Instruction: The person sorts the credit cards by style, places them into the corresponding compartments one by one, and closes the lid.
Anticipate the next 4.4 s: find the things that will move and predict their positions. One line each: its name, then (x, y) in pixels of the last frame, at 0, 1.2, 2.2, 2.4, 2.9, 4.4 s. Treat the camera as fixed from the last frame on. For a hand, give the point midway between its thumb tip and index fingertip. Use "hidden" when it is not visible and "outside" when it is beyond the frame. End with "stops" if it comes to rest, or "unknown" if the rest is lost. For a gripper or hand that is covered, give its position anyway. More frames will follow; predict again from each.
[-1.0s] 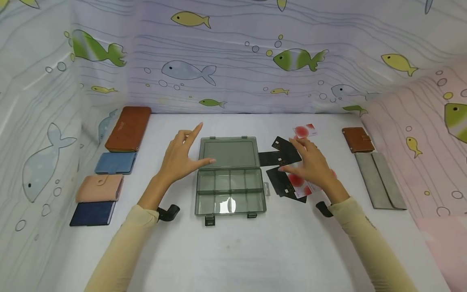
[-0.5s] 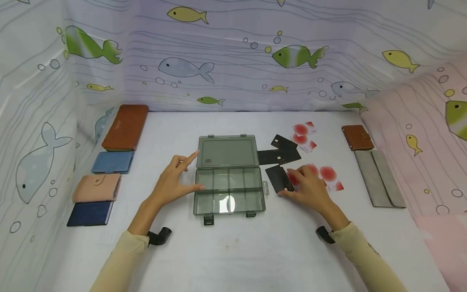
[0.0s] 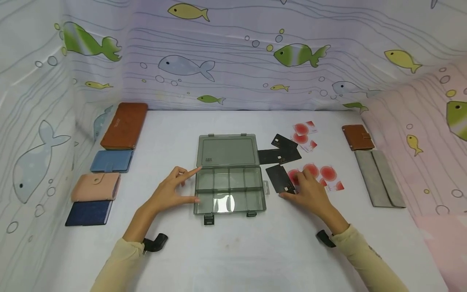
black credit card: (279, 178) (279, 177) (259, 168) (246, 170) (221, 177) (211, 180)
right hand: (285, 190) (284, 177) (265, 167) (252, 168) (224, 170) (210, 177)

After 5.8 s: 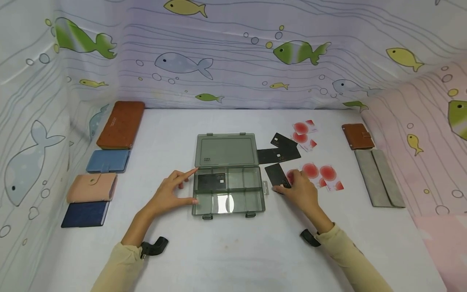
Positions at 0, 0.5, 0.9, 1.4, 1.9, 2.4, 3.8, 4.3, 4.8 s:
black credit card: (277, 176) (275, 176) (279, 176) (281, 175) (268, 173) (247, 177) (242, 181) stops
right hand: (278, 185) (278, 184) (282, 177) (286, 175) (273, 172) (250, 172) (271, 159) (290, 148) (292, 151)

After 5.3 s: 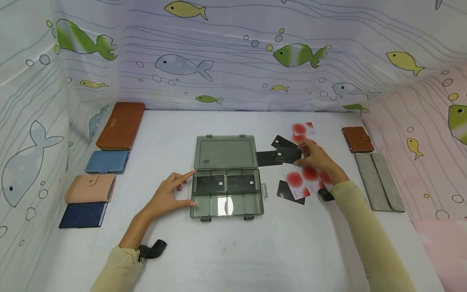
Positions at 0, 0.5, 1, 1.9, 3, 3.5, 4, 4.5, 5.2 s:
black credit card: (289, 155) (291, 154) (284, 153) (238, 173) (214, 181) (209, 182) stops
right hand: (293, 156) (294, 152) (287, 152) (241, 169) (212, 178) (210, 178) (239, 166) (272, 156) (277, 158)

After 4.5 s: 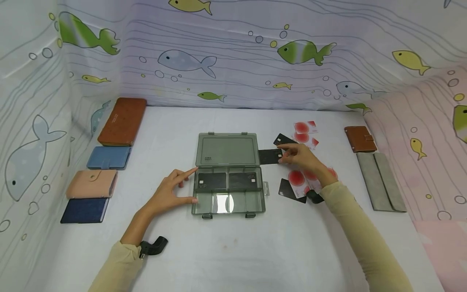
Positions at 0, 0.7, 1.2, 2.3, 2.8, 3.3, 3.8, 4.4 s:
black credit card: (271, 157) (274, 154) (279, 154) (246, 177) stops
right hand: (275, 154) (279, 156) (285, 152) (249, 173) (258, 168) (289, 144) (295, 146) (297, 143)

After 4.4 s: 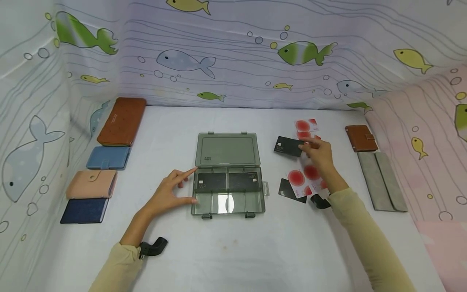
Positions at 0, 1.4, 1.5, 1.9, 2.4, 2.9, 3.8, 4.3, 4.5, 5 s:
black credit card: (289, 147) (214, 179) stops
red and white credit card: (299, 183) (299, 183) (299, 183) (299, 183) (299, 183) (299, 183) (310, 177) stops
right hand: (297, 143) (218, 172) (217, 172) (223, 173) (270, 178) (283, 188) (296, 194) (293, 194) (291, 193) (284, 190)

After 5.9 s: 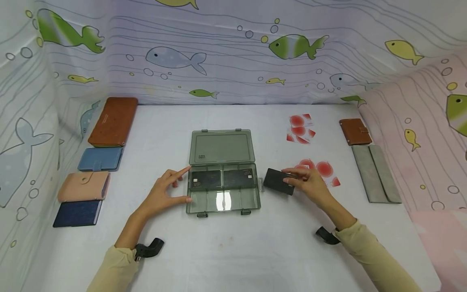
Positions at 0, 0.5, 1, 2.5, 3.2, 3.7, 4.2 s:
black credit card: (279, 182) (270, 174) (243, 175) (239, 178) stops
red and white credit card: (301, 172) (301, 172) (301, 172) (303, 177) (305, 182) (308, 188) (308, 190)
right hand: (280, 177) (270, 169) (239, 169) (293, 170) (299, 177) (304, 176) (308, 177)

